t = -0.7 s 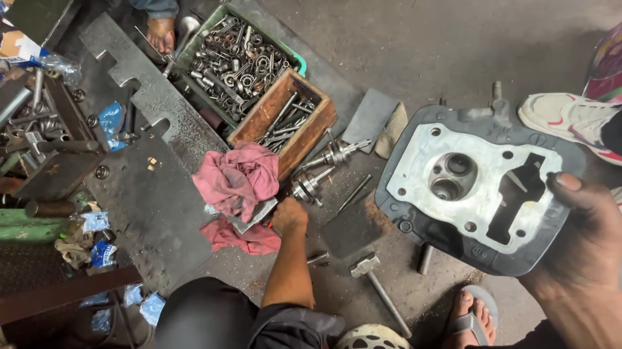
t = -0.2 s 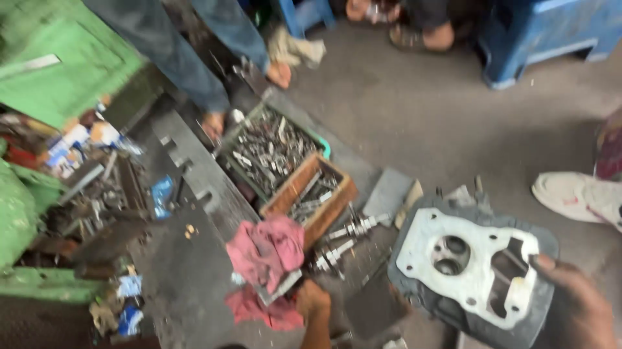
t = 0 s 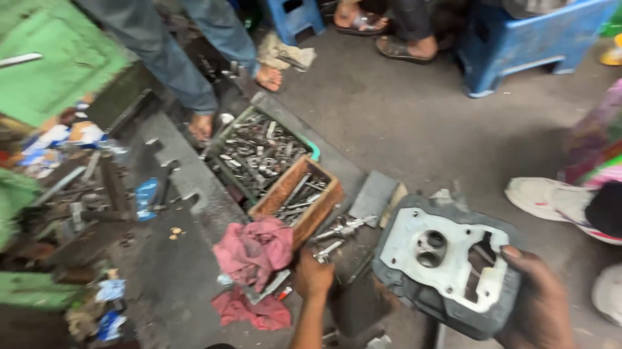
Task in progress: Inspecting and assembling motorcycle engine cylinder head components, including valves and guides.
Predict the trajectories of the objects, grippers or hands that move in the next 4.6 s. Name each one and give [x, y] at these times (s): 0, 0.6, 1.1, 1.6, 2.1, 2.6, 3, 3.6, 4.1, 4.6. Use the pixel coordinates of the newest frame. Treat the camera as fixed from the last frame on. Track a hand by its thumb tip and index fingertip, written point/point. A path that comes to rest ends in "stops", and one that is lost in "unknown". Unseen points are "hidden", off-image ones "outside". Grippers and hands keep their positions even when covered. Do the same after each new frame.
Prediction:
grey metal cylinder head: [449, 267] [460, 317] [469, 325] [465, 323] [462, 329] [459, 334] [456, 334] [460, 335] [453, 334] [468, 346]
dark engine valve: hidden [410, 301] [424, 307] [428, 300] [420, 317] [426, 324] [430, 328] [433, 328] [430, 325] [452, 344]
left hand: [331, 262]/[311, 251] [410, 311]/[400, 299] [423, 340]/[422, 331] outside/[433, 312] [404, 328]/[376, 233] [426, 326]/[392, 251] [418, 330]/[398, 254] [422, 331]/[401, 257] [423, 325]/[399, 258] [407, 323]/[394, 248]
right hand: [515, 255]/[492, 246] [525, 296]/[484, 289] [537, 312]/[500, 307] [537, 314]/[482, 300] [564, 333]/[509, 313] [546, 340]/[490, 325] [541, 342]/[476, 314] [543, 343]/[478, 313] [531, 330]/[469, 314] [563, 340]/[514, 332]

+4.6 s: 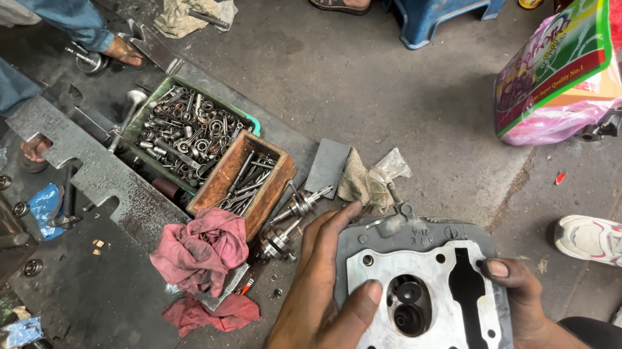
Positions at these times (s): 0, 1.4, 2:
grey metal cylinder head: [424, 291] [413, 266] [385, 252]
dark engine valve: [409, 292] [390, 249] [424, 238]
left hand: [378, 288]/[352, 205] [369, 243]/[325, 197] [391, 294]/[385, 249]
right hand: [493, 268]/[452, 268] [472, 270]/[427, 250] [383, 316]/[398, 285]

